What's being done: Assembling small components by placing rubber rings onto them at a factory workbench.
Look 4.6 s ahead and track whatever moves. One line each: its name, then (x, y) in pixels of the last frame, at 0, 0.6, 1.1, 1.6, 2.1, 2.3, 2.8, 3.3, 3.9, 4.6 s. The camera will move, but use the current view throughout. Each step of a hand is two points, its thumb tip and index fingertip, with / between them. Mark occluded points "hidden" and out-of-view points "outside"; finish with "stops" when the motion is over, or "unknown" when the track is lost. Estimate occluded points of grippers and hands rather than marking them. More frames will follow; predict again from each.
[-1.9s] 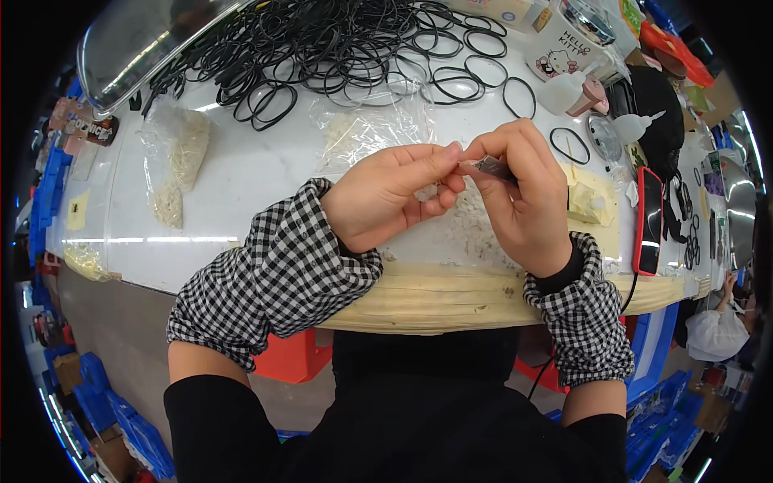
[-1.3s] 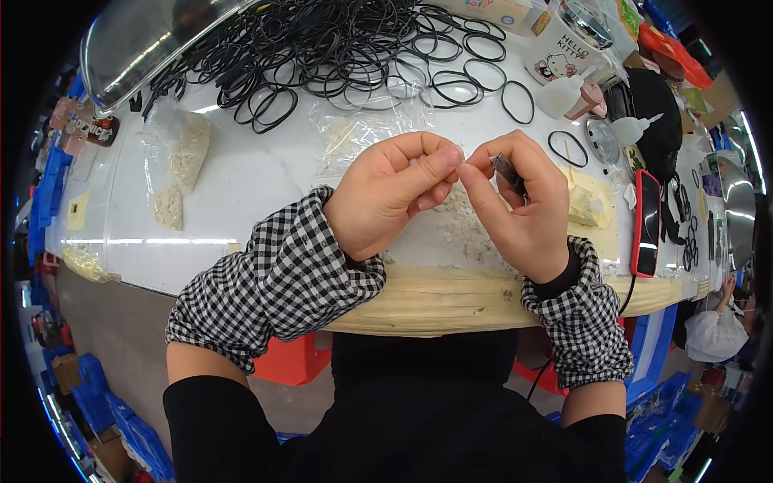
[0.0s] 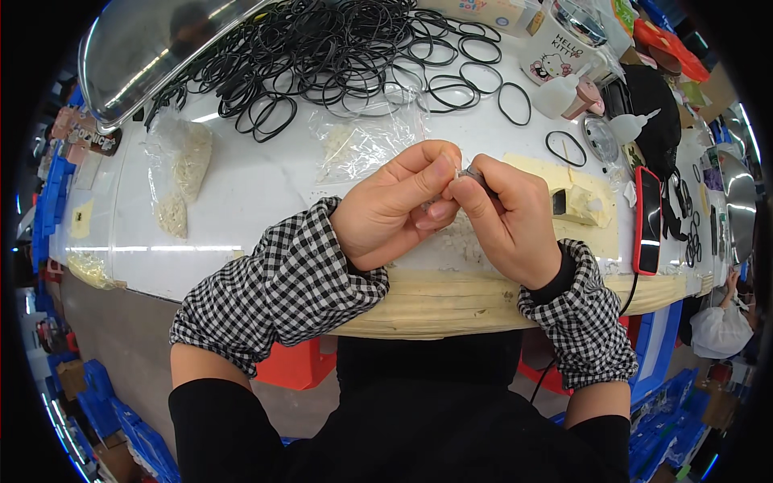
metal tweezers: (476, 179) (491, 178) (477, 180) (477, 181) (481, 188) (488, 173) (447, 192) (517, 177) (509, 178) (481, 174)
handful of small translucent parts: hidden hidden hidden hidden hidden (396, 158) (389, 156) (429, 202) stops
tiny white component: (458, 173) (459, 175) (459, 175) (460, 176) (456, 169) (417, 124) hidden hidden hidden hidden
left hand: (439, 157)/(461, 167) (436, 150)/(455, 169) (439, 155)/(461, 172) (440, 157)/(465, 173) (436, 150)/(457, 167) (403, 117)/(419, 124) (401, 121)/(416, 127) (445, 158)/(463, 182) (443, 159)/(458, 171) (443, 150)/(460, 188)
right hand: (448, 185)/(480, 203) (454, 195)/(492, 202) (445, 191)/(479, 199) (445, 193)/(478, 200) (450, 197)/(479, 204) (458, 193)/(477, 187) (451, 196)/(452, 182) (474, 172)/(474, 160) (467, 176)/(478, 167) (447, 187)/(484, 188)

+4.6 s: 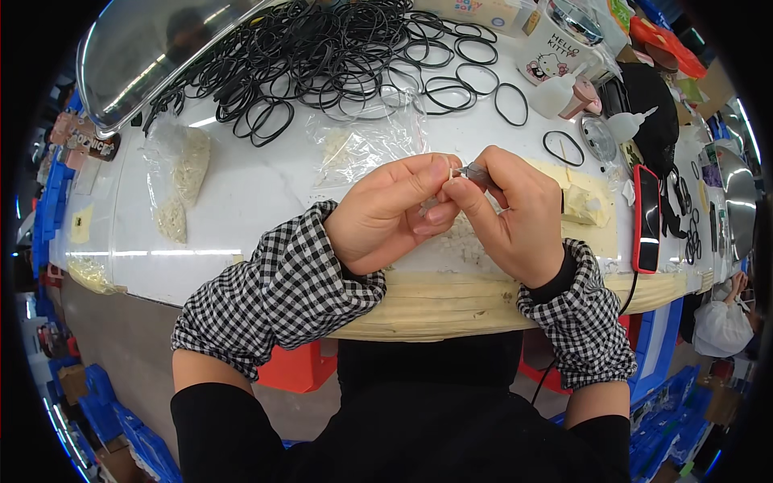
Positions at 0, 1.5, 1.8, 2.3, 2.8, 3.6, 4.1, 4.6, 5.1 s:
metal tweezers: (478, 176) (472, 181) (479, 171) (445, 196) (512, 178) (478, 176) (475, 180) (481, 185) (442, 215)
handful of small translucent parts: (428, 206) (427, 210) (392, 156) (389, 164) (422, 207) (425, 211) (426, 214) (425, 199) (385, 164)
tiny white component: (452, 173) (452, 174) (411, 122) hidden hidden hidden hidden hidden hidden
left hand: (440, 153)/(457, 191) (439, 159)/(458, 194) (398, 115)/(417, 119) (402, 126)/(416, 132) (442, 166)/(462, 181) (442, 161)/(458, 184) (440, 161)/(461, 181) (431, 152)/(448, 166) (391, 126)/(404, 129)
right hand: (444, 190)/(481, 190) (445, 192)/(477, 196) (452, 186)/(476, 184) (451, 200)/(455, 190) (468, 177)/(478, 165) (447, 190)/(483, 192) (447, 191)/(480, 197) (453, 196)/(481, 202) (447, 226)/(456, 214)

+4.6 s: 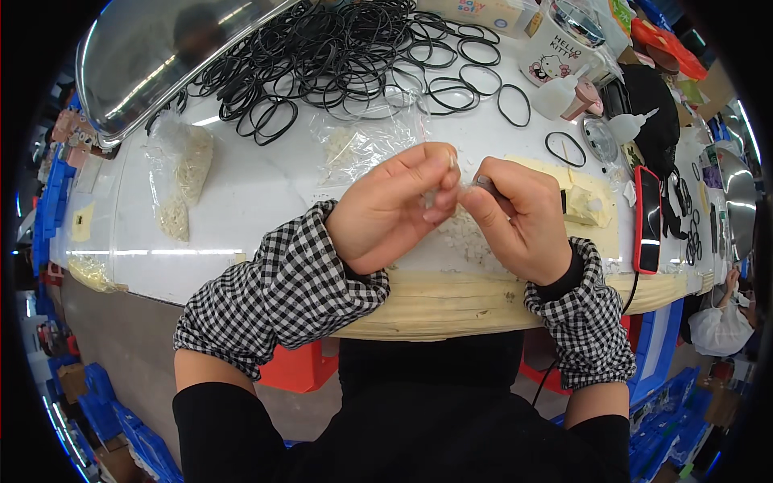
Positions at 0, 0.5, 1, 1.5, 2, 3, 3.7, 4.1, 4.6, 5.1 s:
metal tweezers: (484, 185) (444, 215) (494, 168) (499, 171) (484, 177) (477, 184) (505, 167) (472, 197) (509, 172) (516, 172)
handful of small translucent parts: (429, 198) (387, 164) (399, 176) (413, 189) (429, 206) hidden hidden hidden hidden hidden
tiny white component: hidden hidden (459, 168) (457, 169) (459, 173) (461, 177) (440, 155) (434, 157) hidden hidden
left hand: (435, 152)/(452, 166) (394, 126)/(407, 129) (444, 162)/(457, 173) (445, 161)/(459, 177) (444, 160)/(466, 183) (446, 164)/(466, 180) (428, 148)/(441, 157) (423, 150)/(429, 156) (441, 162)/(450, 173) (451, 171)/(457, 186)
right hand: (457, 195)/(483, 202) (449, 226)/(459, 214) (466, 172)/(478, 167) (462, 176)/(480, 174) (452, 187)/(485, 194) (453, 193)/(474, 209) (478, 176)/(494, 174) (462, 211)/(474, 198) (472, 182)/(472, 179) (473, 175)/(465, 167)

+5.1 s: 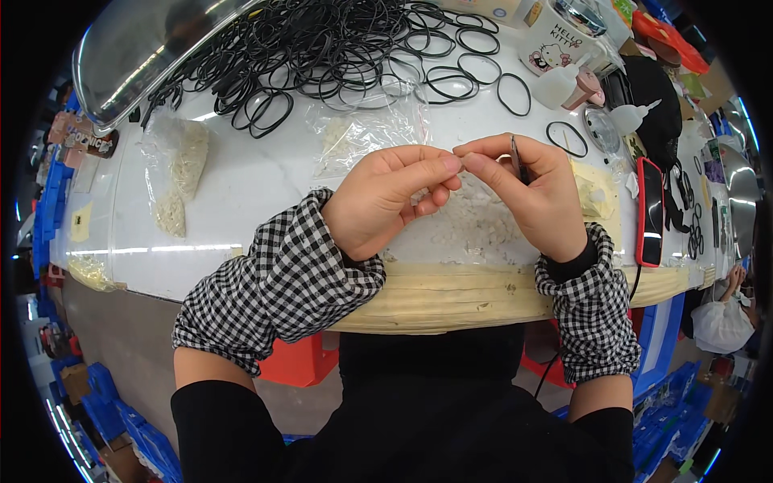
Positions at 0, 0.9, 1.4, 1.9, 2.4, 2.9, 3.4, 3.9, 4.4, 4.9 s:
metal tweezers: (517, 161) (491, 183) (308, 361) (317, 368) (354, 370) (591, 215) (557, 154) (520, 162) (480, 170) (472, 174)
tiny white component: hidden hidden hidden hidden hidden (483, 220) (478, 151) (450, 148) (447, 165) (450, 172)
left hand: (451, 160)/(457, 175) (581, 393)/(575, 392) (660, 455)/(656, 453) (655, 457)/(649, 455) (631, 466)/(628, 458) (468, 221)/(469, 223) (466, 150)/(466, 155) (439, 142)/(458, 160) (436, 150)/(453, 171) (437, 153)/(452, 181)
right hand: (473, 163)/(465, 155) (444, 195)/(427, 212) (306, 379)/(308, 373) (321, 381)/(342, 371) (354, 382)/(374, 371) (518, 225)/(506, 205) (492, 164)/(494, 156) (483, 177)/(484, 165) (449, 187)/(485, 182) (443, 186)/(479, 186)

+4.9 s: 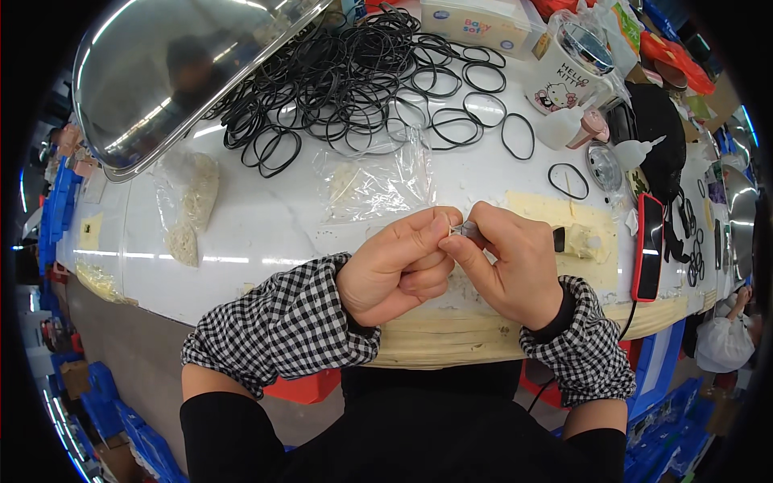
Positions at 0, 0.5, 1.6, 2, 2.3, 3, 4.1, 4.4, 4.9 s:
metal tweezers: (471, 231) (471, 236) (471, 237) (507, 221) (456, 248) (494, 223) (526, 234) (520, 243) (476, 229)
handful of small translucent parts: hidden hidden hidden (392, 243) (380, 196) hidden hidden hidden hidden
tiny white component: (451, 229) (451, 233) (451, 235) (424, 188) hidden hidden hidden hidden hidden
right hand: (443, 243)/(477, 242) (445, 245)/(473, 244) (445, 247)/(473, 245) (467, 230)/(496, 233) (452, 260)/(462, 248) (469, 223)/(474, 211) (474, 224)/(471, 212) (466, 231)/(467, 221) (445, 246)/(482, 242)

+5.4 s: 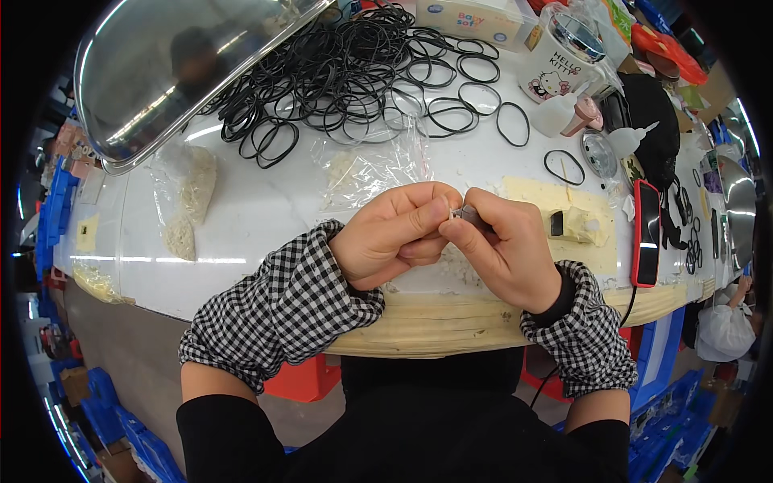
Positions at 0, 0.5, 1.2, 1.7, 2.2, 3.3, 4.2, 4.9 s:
metal tweezers: (469, 216) (467, 219) (468, 219) (486, 229) (469, 221) (522, 215) (470, 211) (469, 220)
handful of small translucent parts: hidden hidden hidden hidden (390, 191) (401, 238) (404, 248) (405, 252)
tiny white component: (452, 213) (452, 215) (451, 216) (440, 180) hidden hidden hidden hidden
tiny white component: hidden hidden hidden hidden hidden (453, 192) (452, 208) (451, 214)
left hand: (438, 196)/(455, 221) (439, 200)/(454, 224) (438, 199)/(453, 223) (432, 180)/(444, 199) (386, 159)/(394, 169) (437, 188)/(453, 204) (437, 199)/(459, 214) (440, 200)/(458, 220)
right hand: (439, 228)/(473, 234) (441, 230)/(467, 240) (440, 232)/(469, 238) (455, 238)/(493, 246) (455, 231)/(464, 221) (470, 204)/(462, 186) (442, 223)/(478, 227) (446, 230)/(464, 233)

